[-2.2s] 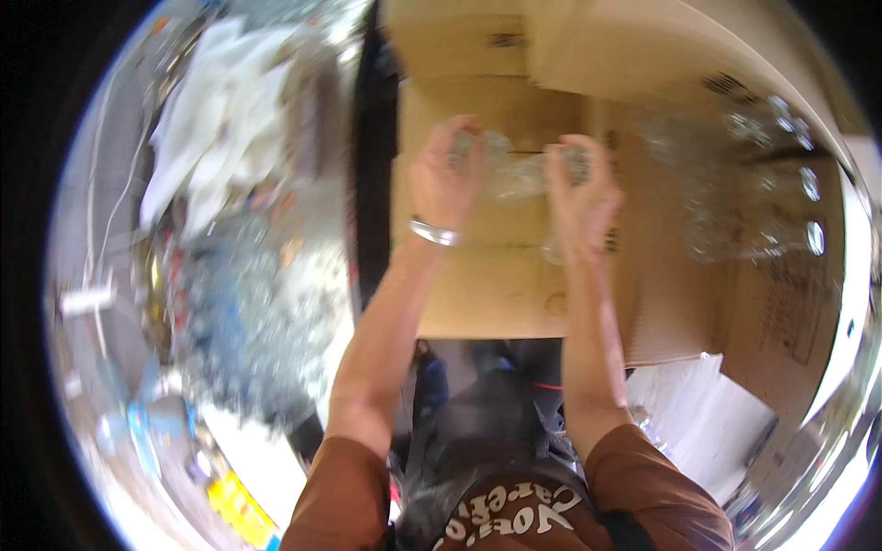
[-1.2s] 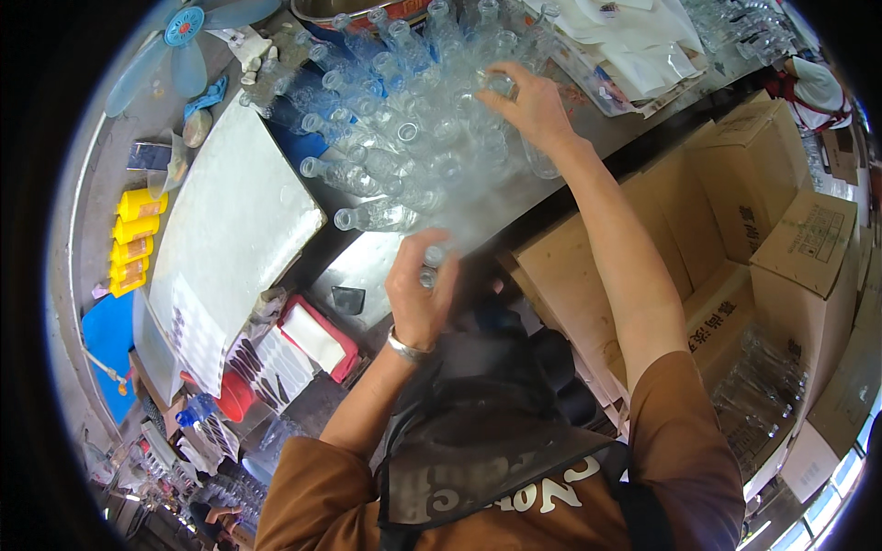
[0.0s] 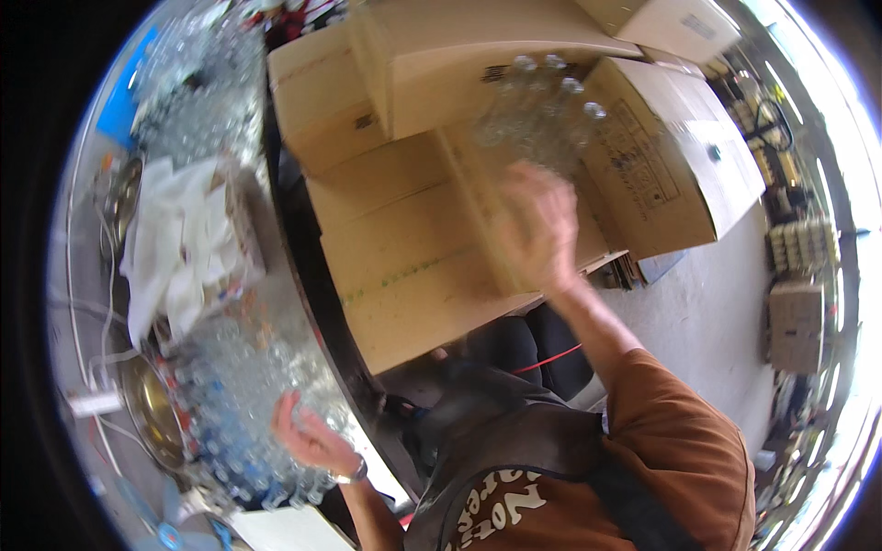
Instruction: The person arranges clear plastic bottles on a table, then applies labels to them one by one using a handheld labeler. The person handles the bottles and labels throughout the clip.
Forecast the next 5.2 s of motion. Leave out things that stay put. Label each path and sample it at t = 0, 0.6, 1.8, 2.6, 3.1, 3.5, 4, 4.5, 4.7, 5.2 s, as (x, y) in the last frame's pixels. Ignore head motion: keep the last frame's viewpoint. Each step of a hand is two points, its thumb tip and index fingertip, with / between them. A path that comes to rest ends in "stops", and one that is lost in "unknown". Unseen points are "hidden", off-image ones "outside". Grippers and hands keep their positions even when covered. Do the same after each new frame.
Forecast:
clear bottle: hidden hidden (350, 507) (328, 512) outside (388, 545) (389, 541) (381, 546) (383, 548) (393, 532)
pair of clear bottles: (558, 127) (567, 145) (326, 391) (339, 450) stops
clear bottle: (513, 99) (537, 101) (359, 480) (325, 497) stops
black padded chair: (531, 351) (531, 351) (531, 351) (531, 351) (531, 351) (528, 363) (534, 352) (508, 382) hidden hidden
left hand: (305, 406)/(291, 393) (563, 82)/(552, 51) (363, 496)/(349, 498) (325, 504)/(306, 508) outside outside outside outside outside outside
right hand: (502, 222)/(506, 192) (554, 106)/(567, 87) (305, 392)/(290, 381) (318, 458)/(310, 459) (353, 462)/(331, 448) (513, 400)/(496, 386) (521, 380)/(517, 376) (483, 410)/(484, 406) (460, 402)/(461, 398) (420, 369)/(419, 367)

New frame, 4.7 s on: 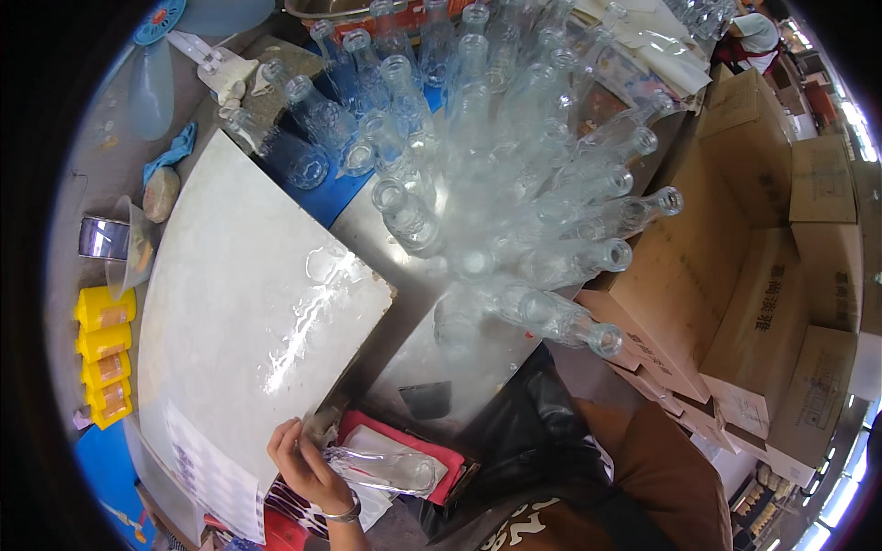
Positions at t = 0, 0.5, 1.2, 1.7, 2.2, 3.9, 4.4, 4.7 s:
clear bottle: (390, 467) (389, 443) (386, 475) (364, 455) (366, 455) (362, 410) stops
black squeegee card: (426, 399) (426, 399) (423, 404) (442, 400) (438, 479) (482, 401) (499, 399) (492, 430)
left hand: (299, 439)/(297, 424) (285, 401)/(267, 384) (437, 469)/(373, 491) (414, 468)/(360, 473) (417, 473)/(377, 481) (330, 473)/(299, 472) (360, 517)/(343, 521) (353, 527)/(354, 523)
right hand: (537, 386)/(535, 383) (552, 324)/(548, 322) (441, 399)/(427, 390) (432, 380)/(413, 383) (396, 471)/(370, 433) (447, 378)/(434, 370) (463, 376)/(449, 368) (454, 407)/(441, 401)

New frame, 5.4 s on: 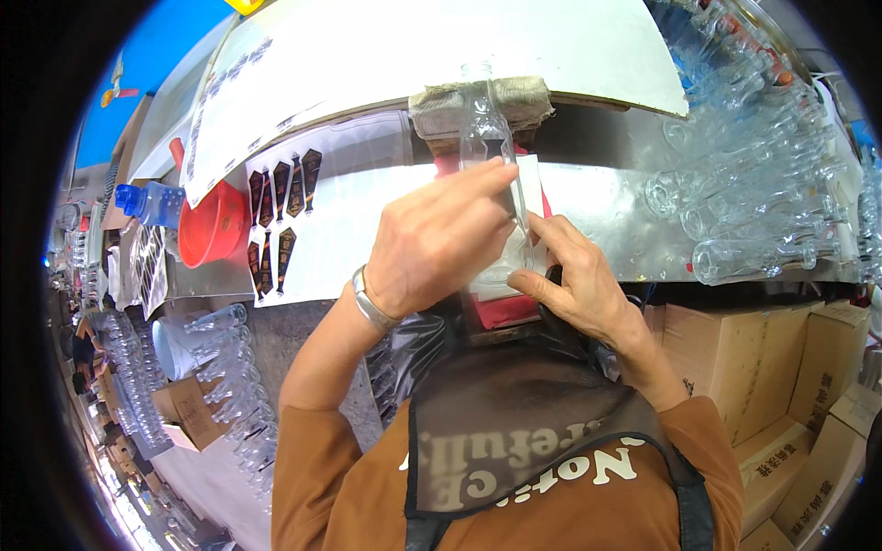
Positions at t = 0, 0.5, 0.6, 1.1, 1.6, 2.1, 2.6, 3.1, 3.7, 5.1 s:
clear bottle: (491, 172) (487, 187) (488, 189) (496, 188) (493, 189) (491, 189) (490, 192) stops
black squeegee card: (554, 296) (547, 212) (545, 209) (538, 196) (551, 207) (543, 204) (573, 300) (556, 296) (559, 290) (580, 198)
black tie-shaped label: (391, 249) (495, 217) (496, 218) (501, 210) (499, 209) (499, 208) (493, 205) (491, 199) (492, 198) (498, 217)
left hand: (494, 216)/(486, 220) (494, 232)/(488, 174) (497, 230)/(491, 167) (497, 212)/(485, 151) (495, 231)/(484, 167) (498, 228)/(488, 167) (467, 217)/(450, 171) (485, 227)/(456, 169) (490, 227)/(456, 166) (492, 195)/(484, 136)
right hand: (517, 274)/(525, 211) (502, 138)/(498, 148) (497, 137)/(499, 144) (479, 124)/(511, 148) (507, 124)/(504, 156) (490, 131)/(503, 148) (532, 216)/(516, 206) (513, 224)/(515, 198) (518, 221)/(514, 203) (603, 157)/(569, 162)

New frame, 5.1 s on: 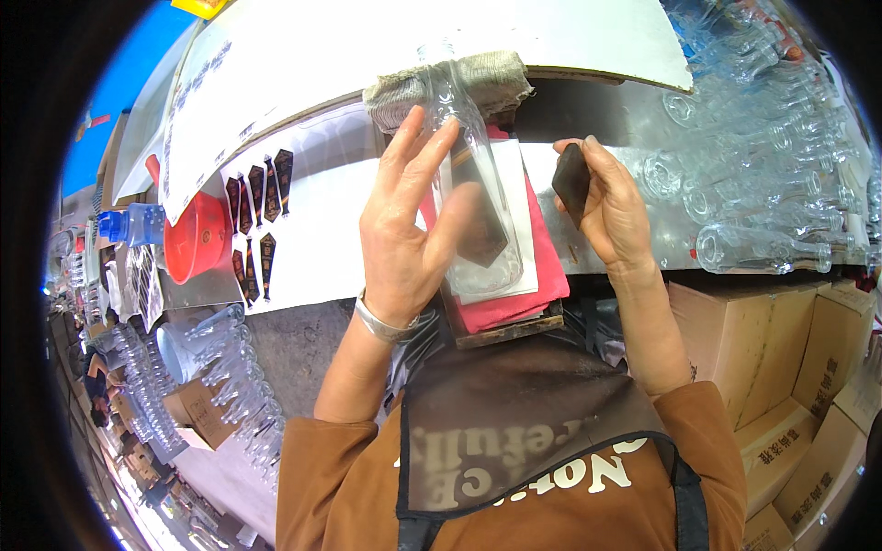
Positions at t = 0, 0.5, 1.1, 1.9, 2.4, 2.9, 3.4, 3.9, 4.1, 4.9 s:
black squeegee card: (571, 183) (531, 125) (465, 93) (462, 172) (502, 156) (483, 156) (481, 213) (542, 313) (528, 95) (495, 78)
black tie-shaped label: (477, 214) (478, 210) (483, 210) (490, 225) (485, 214) (483, 211) (483, 217) (468, 200) (473, 200) (477, 194)
left hand: (467, 191)/(452, 127) (471, 189)/(446, 117) (479, 190)/(396, 105) (478, 190)/(387, 101) (479, 184)/(386, 99) (505, 281)/(387, 148) (505, 288)/(403, 170) (489, 295)/(413, 181) (495, 294)/(422, 180) (498, 287)/(392, 179)
right hand: (595, 137)/(557, 143) (539, 118)/(527, 81) (475, 69)/(449, 42) (502, 183)/(460, 173) (545, 153)/(504, 142) (507, 163)/(463, 151) (512, 219)/(481, 206) (544, 306)/(517, 295) (525, 114)/(513, 83) (494, 98)/(479, 70)

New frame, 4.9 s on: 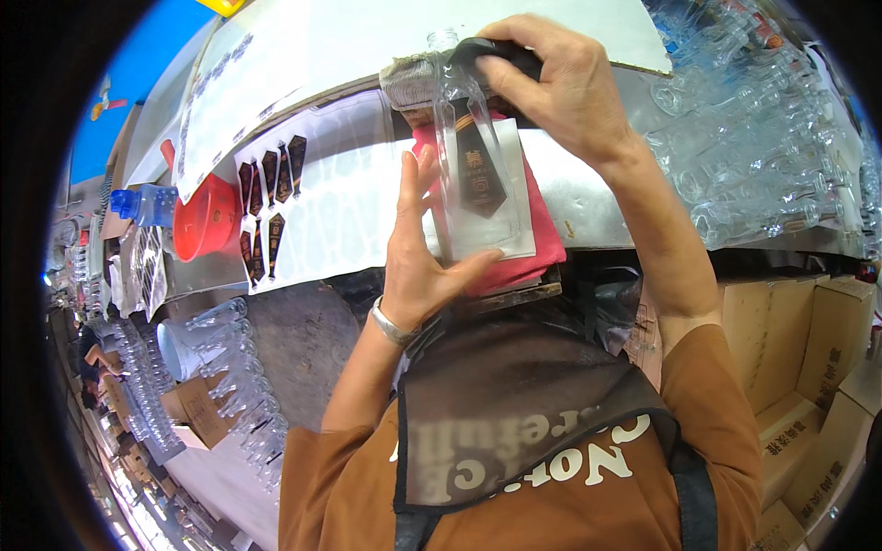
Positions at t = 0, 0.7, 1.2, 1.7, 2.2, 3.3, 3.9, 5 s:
black squeegee card: (493, 61) (568, 174) (599, 239) (575, 226) (587, 218) (597, 230) hidden hidden
transparent barcode label: hidden hidden (197, 92) (197, 92) (226, 68) (232, 85) (256, 108) (404, 85)
left hand: (497, 256)/(403, 148) (493, 237)/(434, 157) (201, 144)/(170, 153) (199, 216)/(201, 223) (239, 73)/(228, 70) (272, 70)/(253, 67) (259, 132)/(253, 112) (417, 138)/(402, 87)
right hand: (492, 77)/(480, 54) (524, 213)/(520, 182) (570, 176)/(569, 159) (553, 162)/(551, 144) (569, 164)/(570, 149) (580, 175)/(582, 158) (527, 256)/(531, 176) (509, 240)/(514, 177)

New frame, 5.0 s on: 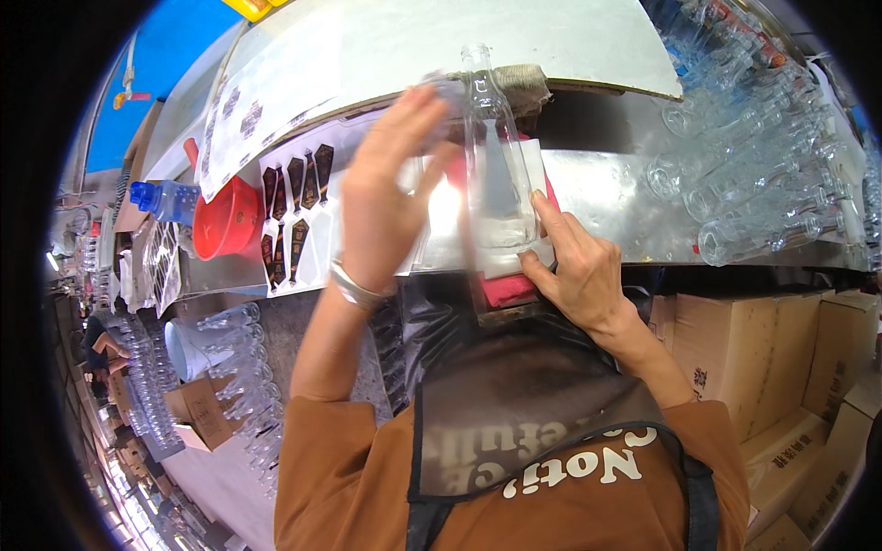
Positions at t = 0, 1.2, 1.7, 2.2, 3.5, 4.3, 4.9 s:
black squeegee card: hidden (573, 243) (557, 255) (591, 203) (543, 254) (568, 189) (525, 138)
transparent barcode label: (441, 99) (501, 169) (499, 171) (502, 176) (492, 180) (497, 179) (500, 185)
left hand: (452, 149)/(441, 101) (483, 180)/(489, 138) (492, 194)/(486, 144) (494, 195)/(486, 146) (492, 207)/(483, 154) (495, 208)/(487, 157) (498, 206)/(471, 142)
right hand: (532, 252)/(538, 192) (542, 175)/(526, 159) (512, 193)/(518, 156) (583, 139)/(556, 148) (533, 194)/(522, 188) (571, 159)/(555, 146) (538, 132)/(521, 102)

